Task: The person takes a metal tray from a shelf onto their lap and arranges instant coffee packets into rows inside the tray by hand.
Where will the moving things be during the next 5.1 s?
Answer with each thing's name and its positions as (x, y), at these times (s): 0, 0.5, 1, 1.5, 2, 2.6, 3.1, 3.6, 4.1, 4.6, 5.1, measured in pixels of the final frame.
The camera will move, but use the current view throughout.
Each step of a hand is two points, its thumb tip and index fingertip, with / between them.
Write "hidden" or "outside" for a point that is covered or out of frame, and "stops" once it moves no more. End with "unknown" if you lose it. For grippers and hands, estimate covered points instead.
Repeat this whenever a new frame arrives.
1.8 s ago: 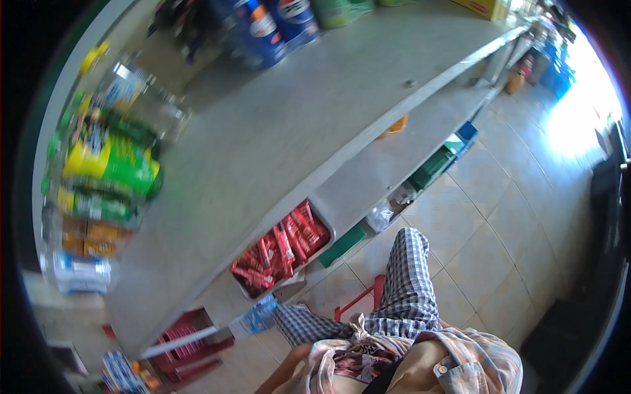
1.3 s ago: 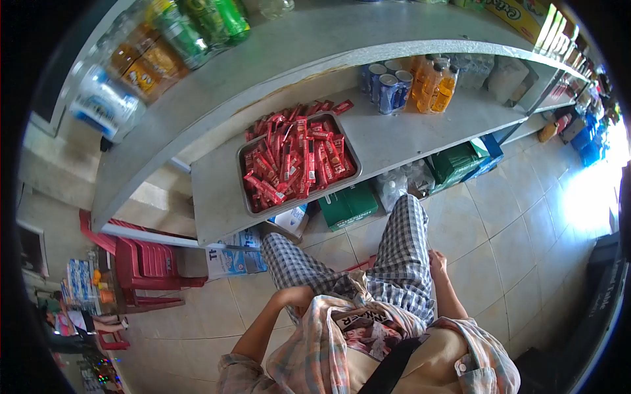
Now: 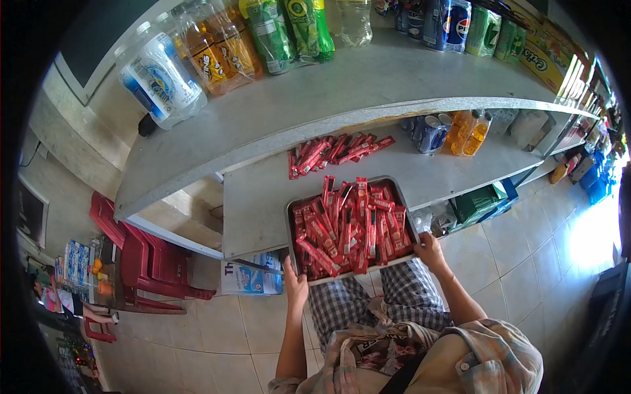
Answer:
metal tray: (352, 230) (365, 250) stops
bunch of red coffee packets: (349, 219) (349, 219) (349, 219) (364, 227) (363, 229) (359, 205) (363, 168) (363, 168) (363, 168) (363, 168) hidden
bunch of red coffee packets: hidden hidden hidden hidden hidden hidden (366, 244) (363, 245) (358, 234) (359, 232) (344, 208)
left hand: (300, 276)/(286, 255) (314, 294)/(301, 277) (320, 280)/(304, 268) (359, 255)/(327, 242) (362, 253)/(331, 241) (367, 225)/(342, 206) (339, 202)/(321, 187) (352, 254)/(315, 241) (367, 244)/(344, 226) (382, 238)/(362, 223) (347, 232)/(324, 212)
right hand: (415, 246)/(418, 239) (431, 265)/(434, 259) (423, 236)/(431, 223) (368, 253)/(389, 222) (367, 251)/(392, 220) (372, 224)/(381, 198) (392, 194)/(402, 177) (386, 257)/(407, 226) (361, 244)/(384, 218) (365, 241)/(378, 218) (374, 229)/(393, 191)

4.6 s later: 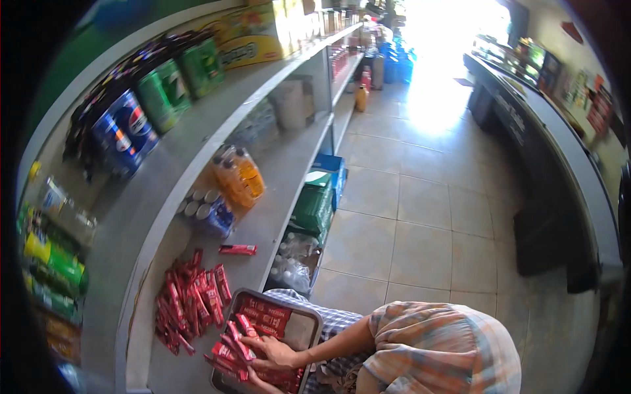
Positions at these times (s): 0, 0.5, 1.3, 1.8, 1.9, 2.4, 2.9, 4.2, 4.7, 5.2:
metal tray: (268, 345) (268, 345) (268, 345) (268, 345) (268, 345) (268, 345) (268, 345) (265, 351) (282, 358) (281, 355)
bunch of red coffee packets: (245, 355) (213, 358) (188, 323) stops
handful of red coffee packets: hidden hidden (251, 344) (254, 345) (251, 341) (248, 359) (248, 365) (267, 382) (281, 391) (274, 378)
left hand: (254, 354)/(235, 353) (227, 380)/(204, 378) (260, 357)/(233, 360) (249, 346)/(248, 346) (245, 344)/(247, 342) (258, 365)/(240, 359) (249, 369)/(249, 355) (251, 379)/(253, 375) (264, 388)/(266, 384) (260, 373)/(263, 371)
right hand: (251, 362)/(241, 336) (229, 373)/(209, 336) (261, 342)/(249, 317) (257, 346)/(257, 326) (254, 346)/(255, 333) (269, 373)/(247, 350) (276, 381)/(251, 364) (265, 317)/(253, 293) (305, 319)/(288, 302) (302, 314)/(287, 300)

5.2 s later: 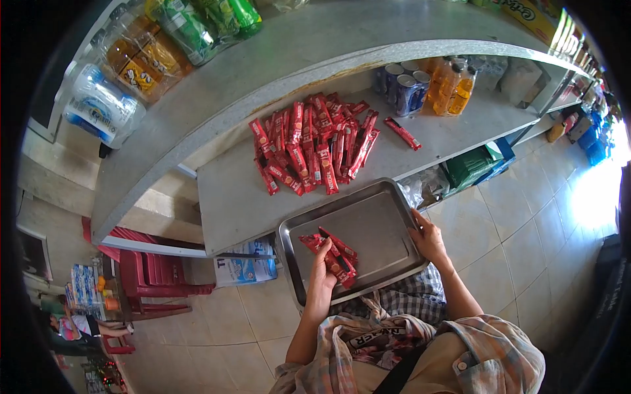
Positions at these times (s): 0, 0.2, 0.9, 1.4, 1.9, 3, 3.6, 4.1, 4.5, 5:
red coffee packet: hidden hidden (377, 220) (387, 211) (394, 211) stops
red coffee packet: hidden hidden hidden hidden (351, 244) (383, 215) stops
red coffee packet: hidden hidden hidden hidden hidden (354, 238) (364, 222) (363, 242) (363, 233) hidden
left hand: (326, 241)/(328, 242) (328, 240)/(330, 240) (329, 242)/(328, 234) (333, 240)/(337, 238) (335, 241)/(342, 238) (337, 240)/(339, 237) (337, 240)/(336, 233) (339, 240)/(344, 230) (329, 239)/(334, 235) (340, 236)/(345, 232)
right hand: (412, 231)/(414, 209) (412, 230)/(415, 208) (384, 234)/(385, 226) (382, 232)/(386, 217) (355, 251)/(356, 246) (357, 252)/(356, 243) (370, 240)/(370, 231) (368, 265)/(366, 251) (379, 237)/(379, 224) (364, 229)/(360, 220)

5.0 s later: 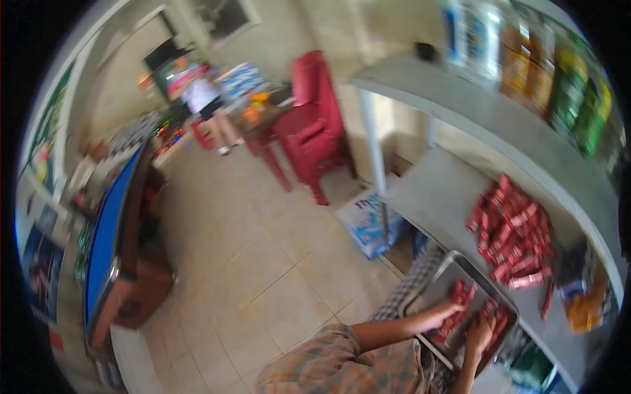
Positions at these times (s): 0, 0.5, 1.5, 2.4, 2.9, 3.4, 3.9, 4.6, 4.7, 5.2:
red coffee packet: hidden hidden hidden hidden hidden hidden (471, 310) (480, 310) (481, 311) (484, 313)
red coffee packet: hidden hidden hidden hidden hidden hidden hidden (453, 309) (453, 310) (473, 306)
red coffee packet: hidden hidden hidden hidden hidden hidden hidden (450, 294) (449, 294) (465, 281)
left hand: (465, 305)/(468, 307) (470, 304)/(472, 306) (462, 298)/(463, 297) (460, 296)/(463, 296) (459, 298)/(462, 298) (456, 293)/(459, 293) (466, 303)/(468, 304) (454, 301)/(456, 292) (454, 299)/(455, 292) (468, 288)/(466, 277)
right hand: (476, 320)/(481, 312) (464, 316)/(473, 307) (471, 321)/(479, 323) (466, 324)/(476, 320) (478, 326)/(487, 320) (470, 328)/(474, 324) (465, 321)/(470, 317) (460, 329)/(465, 320) (464, 327)/(470, 318) (469, 327)/(475, 321)

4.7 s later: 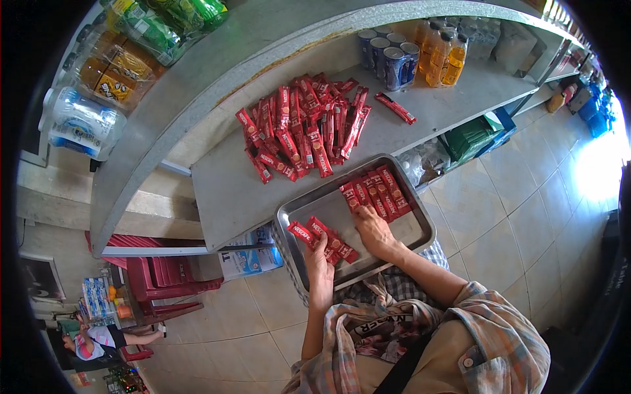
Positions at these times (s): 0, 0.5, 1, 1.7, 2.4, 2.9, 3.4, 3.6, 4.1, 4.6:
red coffee packet: (333, 239) (337, 219) (340, 210) (340, 211) stops
red coffee packet: (311, 241) (304, 218) (329, 222) (325, 218) (329, 218) (336, 219) stops
small bunch of red coffee packets: hidden hidden hidden hidden hidden (353, 134) (355, 125) (363, 126) (322, 229) (311, 246)
left hand: (322, 234)/(317, 227) (317, 216)/(307, 208) (334, 233)/(324, 216) (331, 232)/(321, 219) (337, 228)/(329, 214) (342, 229)/(337, 215) (342, 224)/(335, 212) (332, 220)/(323, 212) (321, 225)/(324, 215) (309, 237)/(307, 233)
right hand: (362, 228)/(356, 218) (359, 231)/(356, 221) (351, 244)/(344, 227) (350, 241)/(345, 228) (353, 239)/(348, 226) (354, 147)/(369, 123) (348, 128)/(363, 117) (364, 125)/(363, 117) (336, 238)/(334, 219) (326, 250)/(325, 235)

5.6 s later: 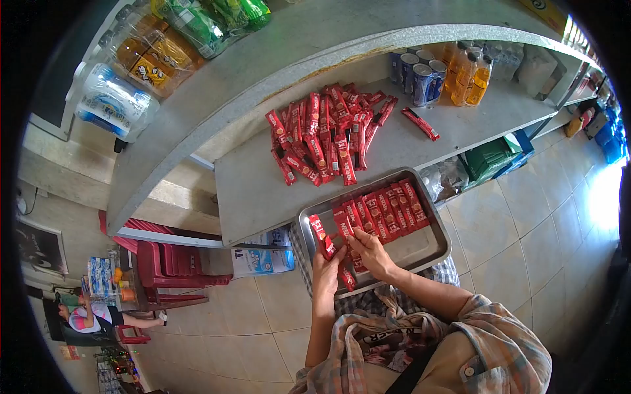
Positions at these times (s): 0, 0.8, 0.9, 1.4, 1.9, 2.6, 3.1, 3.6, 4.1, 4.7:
small bunch of red coffee packets: (335, 246) (316, 230) (306, 240) (282, 241) (322, 233) stops
red coffee packet: hidden hidden hidden hidden hidden (344, 160) (343, 161) (331, 191) (322, 227) (323, 227)
left hand: (343, 245)/(338, 234) (330, 232)/(318, 227) (305, 227)/(310, 221) (281, 239)/(287, 235) (328, 241)/(315, 231) (332, 244)/(325, 235) (349, 244)/(341, 232) (340, 243)/(327, 231) (344, 246)/(339, 229) (349, 247)/(345, 233)
right hand: (348, 238)/(342, 231) (348, 254)/(344, 245) (340, 262)/(339, 252) (333, 260)/(341, 259) (338, 255)/(339, 250) (345, 249)/(349, 247) (350, 179)/(358, 168) (336, 208)/(345, 208) (339, 214)/(340, 209) (319, 163)/(326, 128)

